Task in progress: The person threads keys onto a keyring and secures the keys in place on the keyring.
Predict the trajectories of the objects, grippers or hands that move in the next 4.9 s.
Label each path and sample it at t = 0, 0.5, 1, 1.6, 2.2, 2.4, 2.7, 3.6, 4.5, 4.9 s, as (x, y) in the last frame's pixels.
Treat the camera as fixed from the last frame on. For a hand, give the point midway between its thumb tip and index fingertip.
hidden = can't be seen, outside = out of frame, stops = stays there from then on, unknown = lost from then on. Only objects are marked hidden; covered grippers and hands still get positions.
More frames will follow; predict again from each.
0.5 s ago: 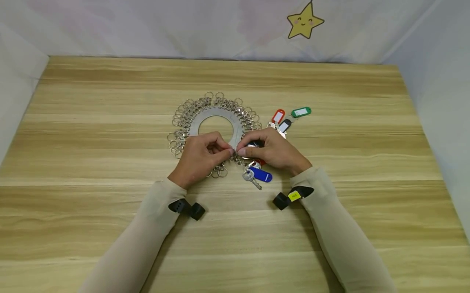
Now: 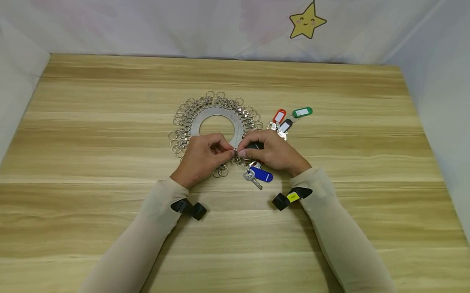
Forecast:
key with black tag: (253, 148) (251, 148) (249, 150) (253, 148) (247, 156) stops
right hand: (235, 153) (234, 151) (233, 152) (237, 148) (238, 147) (239, 147) (240, 144) stops

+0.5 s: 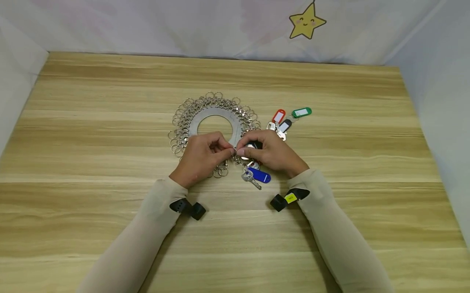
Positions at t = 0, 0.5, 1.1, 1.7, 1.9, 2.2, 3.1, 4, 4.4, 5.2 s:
right hand: (233, 151) (232, 152) (237, 149) (238, 148) (239, 147) (239, 145) stops

